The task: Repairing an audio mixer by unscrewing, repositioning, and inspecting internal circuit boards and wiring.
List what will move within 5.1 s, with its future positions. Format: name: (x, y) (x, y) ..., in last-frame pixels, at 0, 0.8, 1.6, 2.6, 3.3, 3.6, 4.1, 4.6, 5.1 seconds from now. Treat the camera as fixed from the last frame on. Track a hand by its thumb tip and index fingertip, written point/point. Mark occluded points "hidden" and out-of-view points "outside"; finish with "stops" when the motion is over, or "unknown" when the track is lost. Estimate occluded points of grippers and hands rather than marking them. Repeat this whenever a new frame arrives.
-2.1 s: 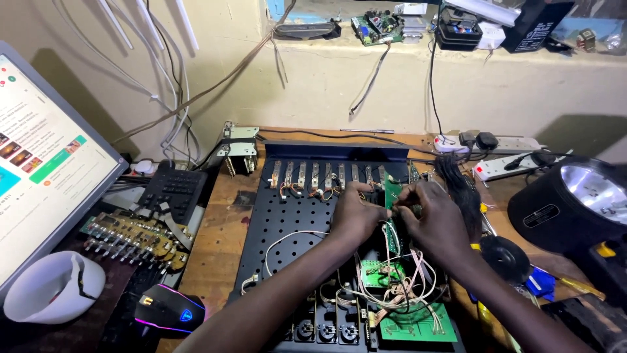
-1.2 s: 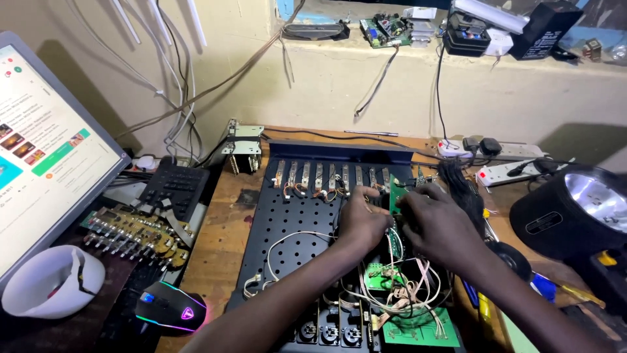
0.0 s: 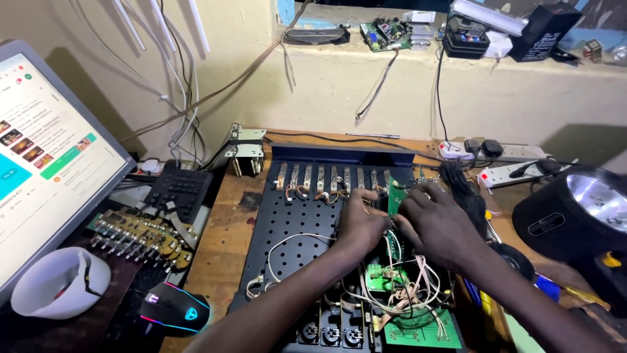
narrow circuit board with knobs: hidden hidden hidden (438, 242) (435, 237) (437, 229) (436, 222) (435, 232) (437, 232)
left hand: (387, 224)/(376, 200) (387, 224)/(376, 202) (384, 226)/(376, 203) (368, 227)/(365, 207) (382, 227)/(374, 199) (385, 228)/(373, 202) (387, 219)/(379, 193) (377, 222)/(376, 200) (379, 224)/(371, 198)
right hand: (396, 216)/(407, 218) (394, 213)/(407, 218) (391, 221)/(402, 217) (414, 207)/(415, 209) (420, 239)/(420, 211) (432, 232)/(435, 211) (439, 228)/(441, 209) (427, 232)/(430, 211) (427, 230)/(428, 206)

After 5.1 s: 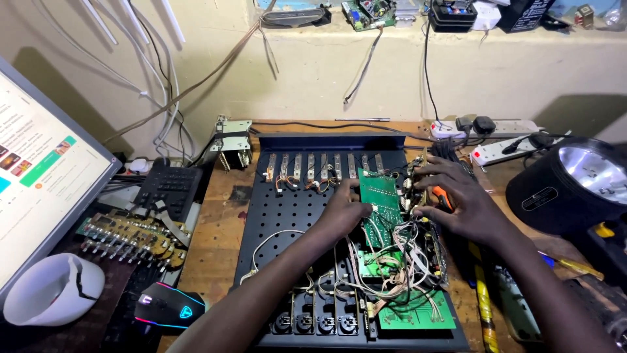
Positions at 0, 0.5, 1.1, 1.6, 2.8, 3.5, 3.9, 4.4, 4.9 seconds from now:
long green circuit board: (380, 209) (376, 225) (376, 233) (375, 236) (378, 238) (377, 236) (375, 237) (368, 239) (359, 240)
narrow circuit board with knobs: (428, 216) (435, 224) (411, 213) stops
left hand: (368, 212)/(360, 185) (367, 215)/(364, 190) (363, 218)/(358, 188) (360, 214)/(359, 191) (357, 215)/(360, 200) (353, 209)/(352, 185) (351, 213)/(350, 185) (344, 213)/(344, 191) (345, 226)/(343, 191)
right hand: (417, 215)/(417, 190) (424, 203)/(419, 172) (462, 207)/(460, 189) (569, 290)/(562, 266) (515, 300)/(515, 286) (524, 291)/(522, 281) (499, 220)/(491, 209) (383, 198)/(358, 191) (364, 246)/(367, 238)

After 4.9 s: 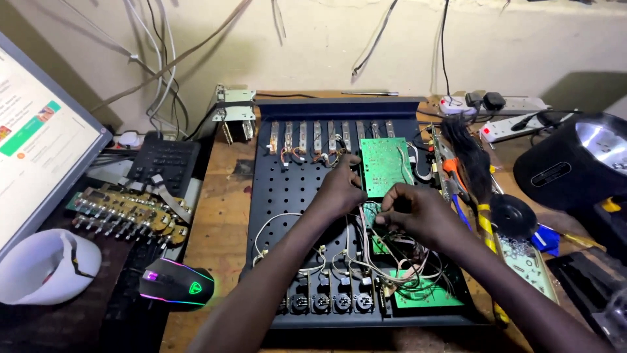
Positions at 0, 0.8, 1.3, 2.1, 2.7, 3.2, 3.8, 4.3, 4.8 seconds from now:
left hand: (362, 199)/(358, 164) (361, 197)/(356, 174) (353, 194)/(358, 178) (352, 192)/(362, 181) (351, 194)/(363, 185) (356, 194)/(361, 182) stops
right hand: (382, 219)/(385, 212) (373, 225)/(373, 206) (370, 226)/(368, 209) (365, 224)/(363, 210) (368, 236)/(369, 219) (363, 226)/(370, 216) (363, 228)/(369, 218) (362, 232)/(363, 214) (365, 231)/(368, 216)

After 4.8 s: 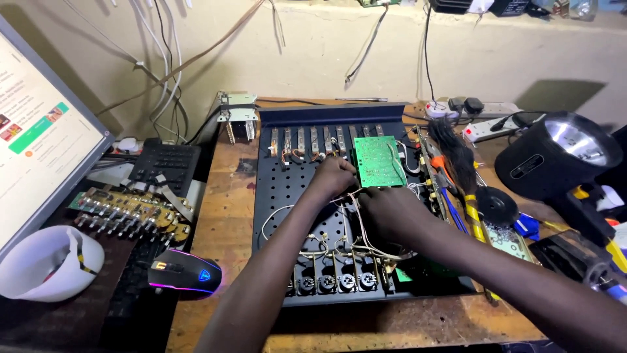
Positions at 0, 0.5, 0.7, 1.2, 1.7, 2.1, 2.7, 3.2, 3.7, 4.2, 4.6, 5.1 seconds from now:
left hand: (356, 183)/(358, 173) (359, 184)/(360, 174) (358, 184)/(359, 173) (360, 182)/(359, 172) (356, 187)/(360, 180) (355, 182)/(364, 178) (357, 183)/(362, 177) (358, 183)/(360, 175) (357, 186)/(363, 181) (363, 188)/(363, 179) (363, 188)/(365, 181) (353, 167)/(356, 162)
right hand: (366, 216)/(368, 203) (367, 216)/(369, 204) (364, 223)/(365, 202) (363, 222)/(367, 203) (363, 220)/(368, 202) (359, 223)/(368, 203) (361, 219)/(367, 202) (362, 217)/(367, 203) (398, 174)/(396, 171) (541, 234)/(536, 230) (529, 241)/(522, 232) (504, 239)/(508, 233)

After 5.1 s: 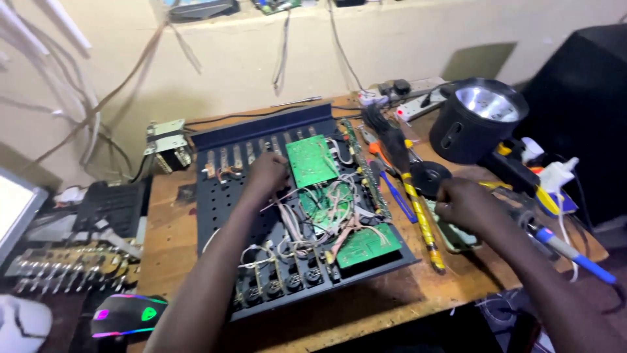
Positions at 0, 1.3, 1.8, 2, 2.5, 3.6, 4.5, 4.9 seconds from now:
small rectangular green circuit board: (312, 161) (312, 161) (312, 161) (312, 161) (312, 161) (312, 161) (312, 161) (322, 149)
left hand: (285, 171)/(289, 165) (286, 182)/(289, 163) (270, 171)/(273, 161) (275, 175)/(276, 159) (280, 178)/(272, 160) (283, 173)/(281, 160) (288, 194)/(296, 180) (290, 182)/(307, 155)
right hand: (437, 207)/(440, 201) (269, 145)/(267, 146) (276, 152)/(274, 150) (275, 152)/(270, 150) (273, 150)/(273, 146) (285, 133)/(280, 123) (386, 189)/(381, 180) (385, 172)/(379, 161)

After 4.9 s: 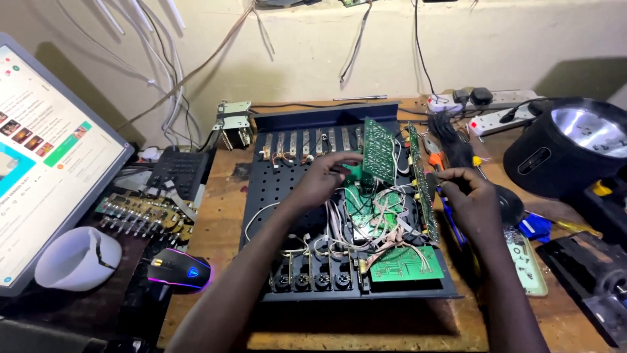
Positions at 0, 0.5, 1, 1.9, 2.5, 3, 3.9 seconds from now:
small rectangular green circuit board: (379, 152) (370, 155) (368, 160) stops
narrow circuit board with knobs: (422, 183) (422, 183) (423, 182) (441, 172) (435, 172) (431, 172) (472, 199)
left hand: (340, 180)/(362, 157) (349, 189)/(348, 158) (350, 166)/(348, 160) (351, 174)/(347, 168) (347, 177)/(344, 168) (347, 177)/(348, 169) (353, 181)/(350, 171)
right hand: (444, 189)/(439, 176) (446, 189)/(442, 177) (441, 201)/(432, 199) (449, 205)/(440, 197) (442, 206)/(436, 199) (443, 207)/(437, 199) (551, 258)/(539, 251)

